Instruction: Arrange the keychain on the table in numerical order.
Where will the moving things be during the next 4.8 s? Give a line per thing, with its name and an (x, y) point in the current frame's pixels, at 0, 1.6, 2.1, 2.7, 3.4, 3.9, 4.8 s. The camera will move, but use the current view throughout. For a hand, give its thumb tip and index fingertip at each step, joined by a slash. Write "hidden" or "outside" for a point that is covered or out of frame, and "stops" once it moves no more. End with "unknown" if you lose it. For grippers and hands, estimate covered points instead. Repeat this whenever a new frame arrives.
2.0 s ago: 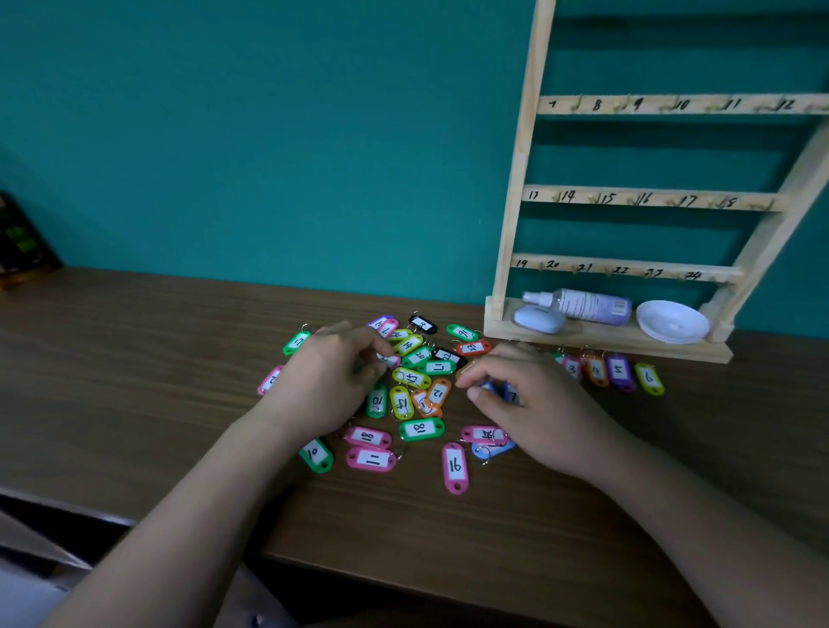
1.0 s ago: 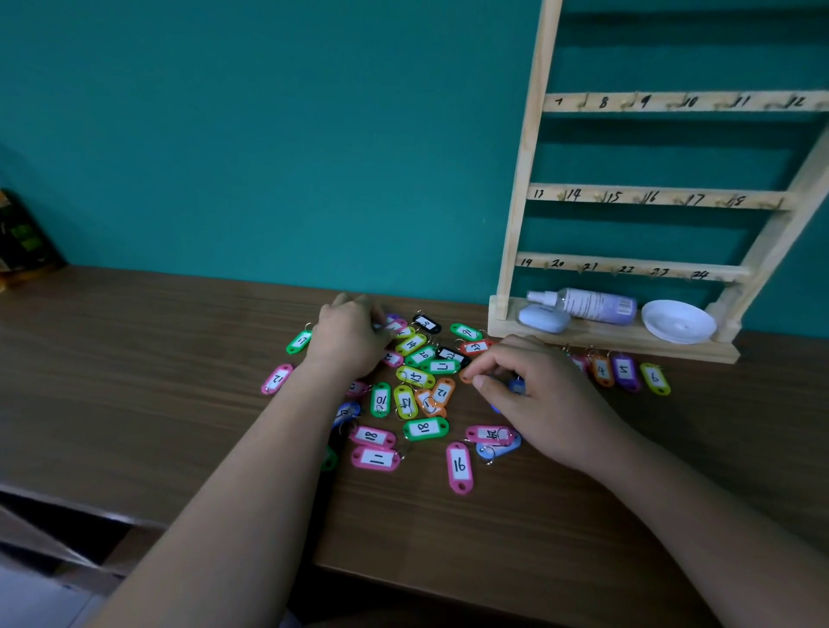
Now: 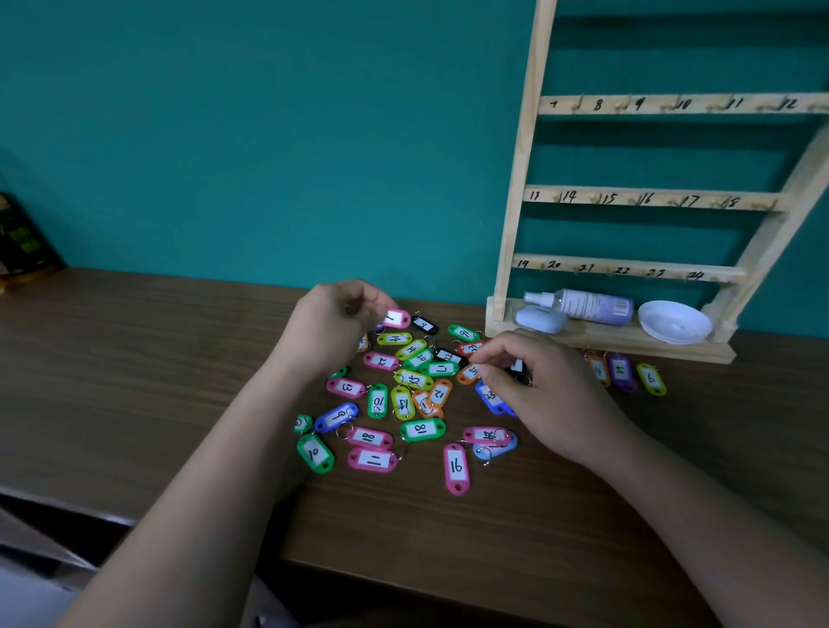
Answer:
pink key tag numbered 7: (395, 319) (498, 360) (496, 360) (518, 361) (527, 389) stops
green key tag numbered 9: (302, 423) hidden hidden (346, 372) (458, 390) (464, 385) (559, 382)
right hand: (482, 370)/(471, 364) (498, 357)/(493, 346) (498, 354)/(491, 344) (524, 352)/(525, 352) (528, 377)/(537, 372) (502, 354)/(506, 365) (558, 358)/(561, 366)

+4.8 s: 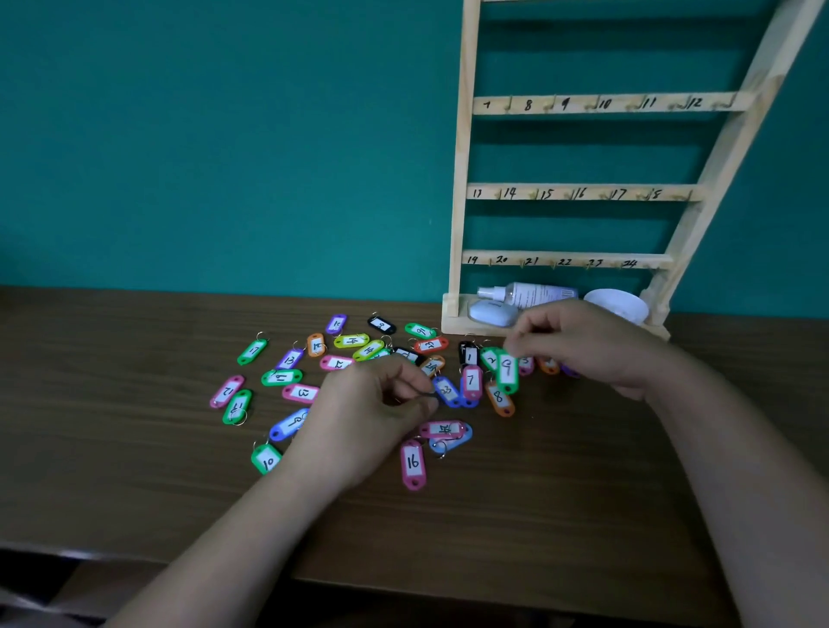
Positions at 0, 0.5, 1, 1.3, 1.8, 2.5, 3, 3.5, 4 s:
green key tag numbered 9: (508, 372) (533, 396) stops
blue key tag numbered 9: (289, 425) (289, 425) (289, 425) (289, 425) (289, 425) (289, 425) (289, 425) (296, 419) (364, 399)
orange key tag numbered 12: (395, 391) (395, 391) (395, 391) (395, 391) (395, 391) (413, 395) stops
left hand: (431, 402)/(427, 395) (373, 375)/(376, 365) (335, 360)/(346, 352) (335, 383)/(345, 373) (334, 399)/(351, 393) (285, 371)/(294, 368) (298, 397)/(289, 385) (287, 427)/(280, 412) (361, 393)/(352, 374)
right hand: (506, 349)/(510, 357) (525, 373)/(531, 380) (509, 360)/(511, 356) (461, 377)/(454, 373) (430, 392)/(393, 387) (440, 392)/(418, 401) (433, 393)/(417, 397) (434, 394)/(418, 399) (410, 396)/(405, 385)

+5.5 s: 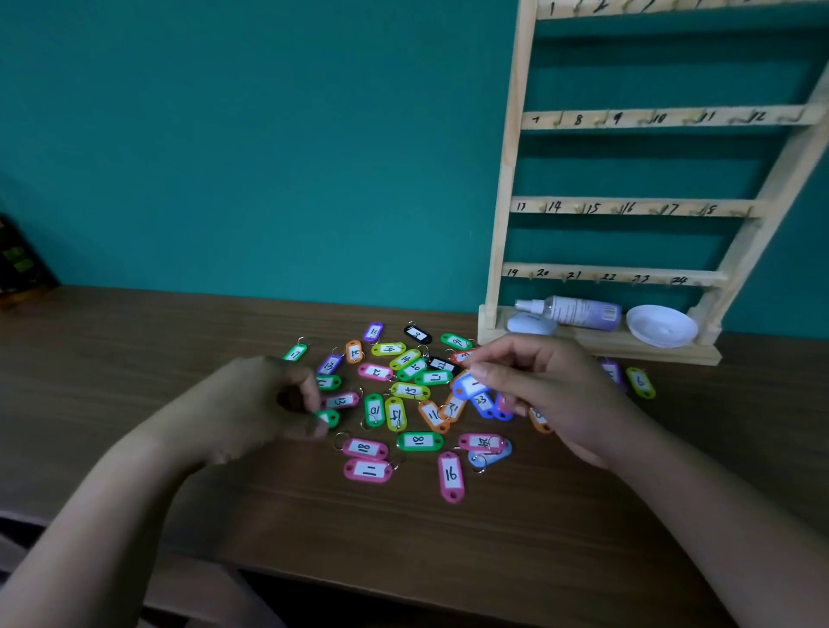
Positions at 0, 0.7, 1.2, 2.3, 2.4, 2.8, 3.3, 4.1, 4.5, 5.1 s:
blue key tag numbered 9: (471, 385) (460, 385) (453, 386) (448, 386) (447, 387) (479, 379) (568, 406) (574, 418) (574, 418) hidden
green key tag numbered 10: (324, 418) (452, 381) (480, 365) (523, 335) (525, 334) (570, 353) (609, 413) stops
left hand: (324, 429)/(317, 416) (436, 385)/(444, 376) (478, 348)/(458, 328) (440, 393)/(439, 378) (438, 391)/(435, 382) (468, 377)/(470, 373) (561, 395)/(545, 384) (589, 387)/(563, 370) (482, 348)/(480, 354) (408, 406)/(407, 402)
right hand: (476, 370)/(472, 366) (473, 375)/(470, 368) (482, 367)/(484, 353) (520, 328)/(512, 324) (523, 331)/(517, 324) (568, 357)/(574, 346) (605, 406)/(615, 408) (602, 403)/(608, 401) (590, 393)/(592, 396) (499, 427)/(502, 431)

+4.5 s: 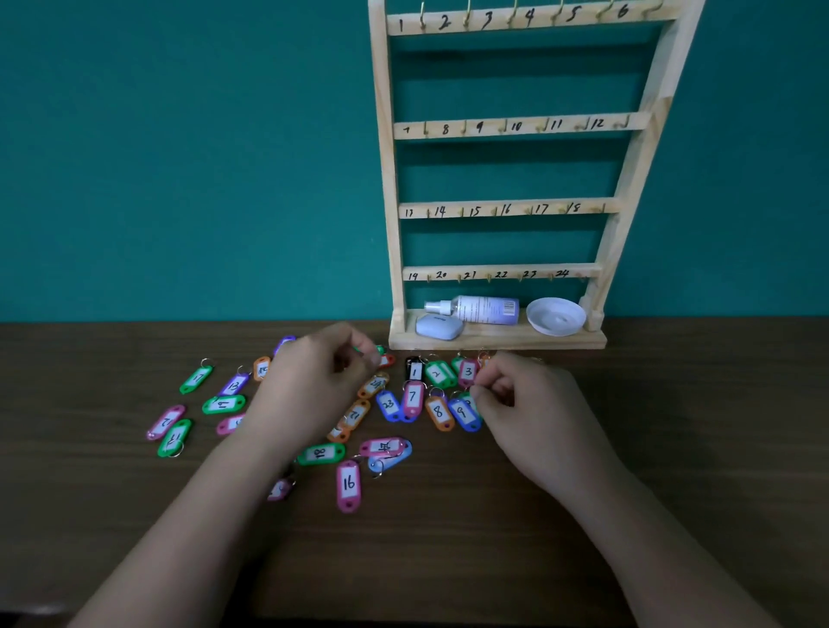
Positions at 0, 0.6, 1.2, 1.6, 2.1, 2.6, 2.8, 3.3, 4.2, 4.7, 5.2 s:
orange key tag numbered 11: (320, 430) (320, 430) (320, 430) (319, 431) (304, 403) (352, 446) (355, 438) (367, 426) (388, 418) (514, 376) (525, 399)
green key tag numbered 10: (273, 430) (273, 430) (273, 430) (273, 430) (273, 430) (273, 430) (273, 430) (273, 430) (278, 412) (385, 386) (462, 398)
left hand: (372, 354)/(370, 360) (303, 421)/(300, 416) (299, 423)/(306, 417) (322, 430)/(320, 418) (301, 402)/(293, 399) (364, 437)/(354, 409) (334, 402)/(335, 381) (269, 405)/(271, 402) (272, 411)/(263, 405) (381, 376)/(388, 369) (456, 376)/(460, 385)
right hand: (476, 387)/(477, 390) (385, 431)/(386, 435) (384, 441)/(383, 445) (387, 440)/(385, 447) (385, 437)/(380, 440) (366, 438)/(367, 424) (377, 437)/(371, 421) (387, 427)/(378, 409) (404, 412)/(394, 395) (521, 369)/(517, 355) (527, 385)/(524, 373)

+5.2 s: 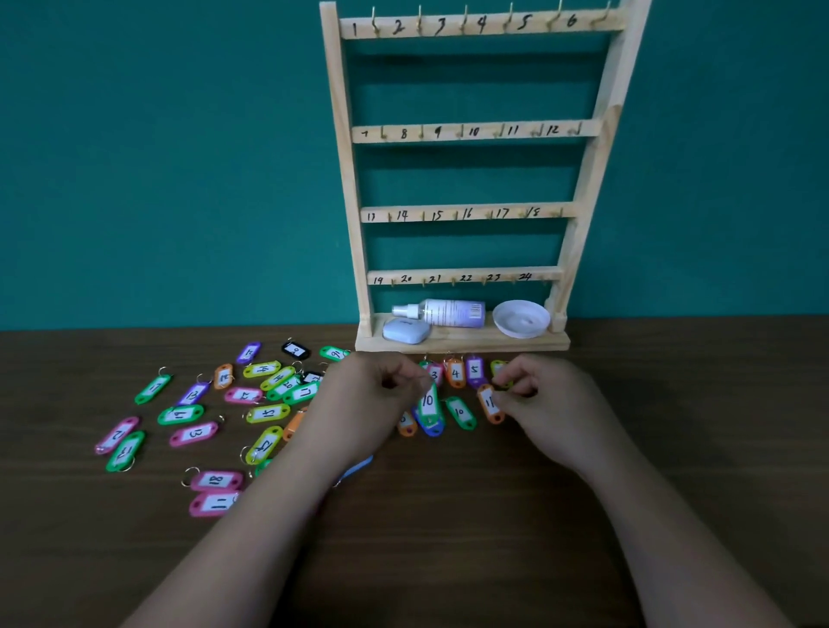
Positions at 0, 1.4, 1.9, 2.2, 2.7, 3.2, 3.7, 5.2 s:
green key tag numbered 10: (429, 403) (462, 414) stops
orange key tag numbered 12: (294, 425) (294, 425) (294, 425) (303, 419) (311, 411) (319, 429) stops
pink key tag numbered 11: (214, 504) (214, 504) (214, 504) (214, 504) (214, 504) (214, 504) (214, 504) (251, 483)
left hand: (422, 380)/(426, 390) (335, 355)/(344, 358) (314, 411)/(294, 405) (313, 413)/(287, 417) (314, 416)/(297, 416) (281, 389)/(278, 390) (299, 485)/(304, 450) (279, 473)/(269, 462)
right hand: (493, 389)/(491, 376) (470, 392)/(471, 387) (415, 401)/(413, 404) (400, 422)/(395, 424) (393, 427)/(382, 416) (383, 431)/(378, 427) (354, 466)/(346, 443) (347, 464)/(338, 441)

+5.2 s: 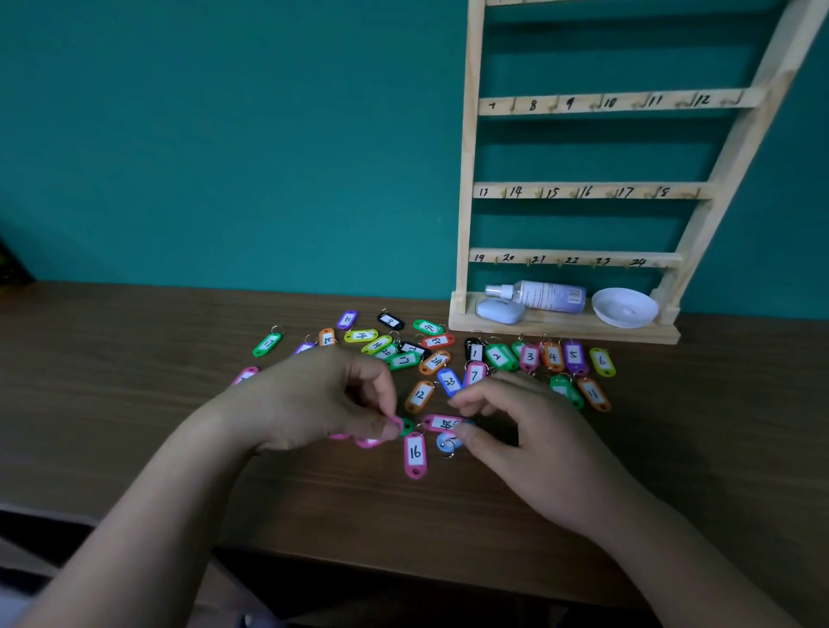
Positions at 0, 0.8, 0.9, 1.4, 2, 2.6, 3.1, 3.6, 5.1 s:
pink key tag numbered 11: (377, 434) (564, 378) (581, 380) (585, 385) (592, 390) (598, 396) stops
green key tag numbered 17: (403, 360) (403, 360) (403, 360) (403, 360) (404, 360) (404, 360) (408, 377) stops
left hand: (397, 429)/(388, 418) (471, 408)/(482, 407) (473, 414)/(484, 412) (459, 418)/(463, 411) (408, 389)/(411, 385) (397, 377)/(392, 350) (397, 373)/(393, 359) (316, 354)/(308, 338) (272, 403)/(286, 373)
right hand: (459, 430)/(450, 407) (564, 365)/(559, 361) (581, 362)/(576, 359) (587, 366)/(592, 365) (579, 375)/(581, 372) (485, 422)/(476, 408) (483, 430)/(474, 414) (482, 429)/(471, 416) (480, 432)/(470, 423)

